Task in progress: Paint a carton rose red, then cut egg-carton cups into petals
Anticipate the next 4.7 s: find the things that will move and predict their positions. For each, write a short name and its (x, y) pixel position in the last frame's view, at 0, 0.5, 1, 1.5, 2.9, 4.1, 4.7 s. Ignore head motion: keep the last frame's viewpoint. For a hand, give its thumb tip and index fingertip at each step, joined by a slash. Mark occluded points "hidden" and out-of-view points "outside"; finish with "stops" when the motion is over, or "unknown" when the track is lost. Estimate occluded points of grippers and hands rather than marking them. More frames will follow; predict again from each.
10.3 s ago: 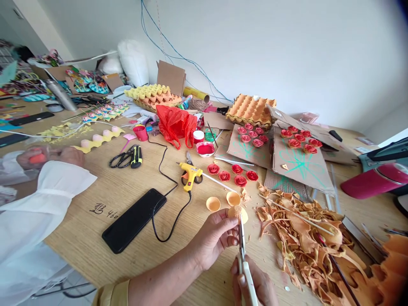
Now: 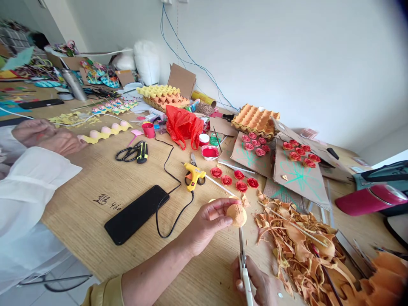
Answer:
orange egg-carton cup: (237, 215) (237, 215) (238, 214) (238, 216) (241, 225) (240, 225) (233, 212)
left hand: (236, 220)/(238, 204) (237, 220)/(238, 204) (238, 220)/(238, 204) (238, 220)/(238, 205) (241, 227)/(242, 213) (257, 246)/(245, 240) (237, 221)/(235, 219)

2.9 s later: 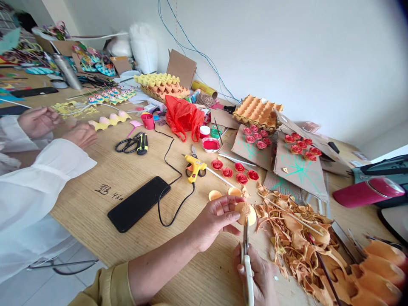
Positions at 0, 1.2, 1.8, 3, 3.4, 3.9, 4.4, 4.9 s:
orange egg-carton cup: (244, 213) (242, 214) (236, 201) (234, 206) (239, 208) (241, 208) (242, 211) (244, 214)
left hand: (245, 215)/(245, 202) (259, 232)/(247, 227) (240, 209)/(238, 208) (230, 197)/(231, 205) (232, 200)/(238, 209) (246, 218)/(239, 214) (245, 222)/(241, 215) (247, 224)/(242, 219)

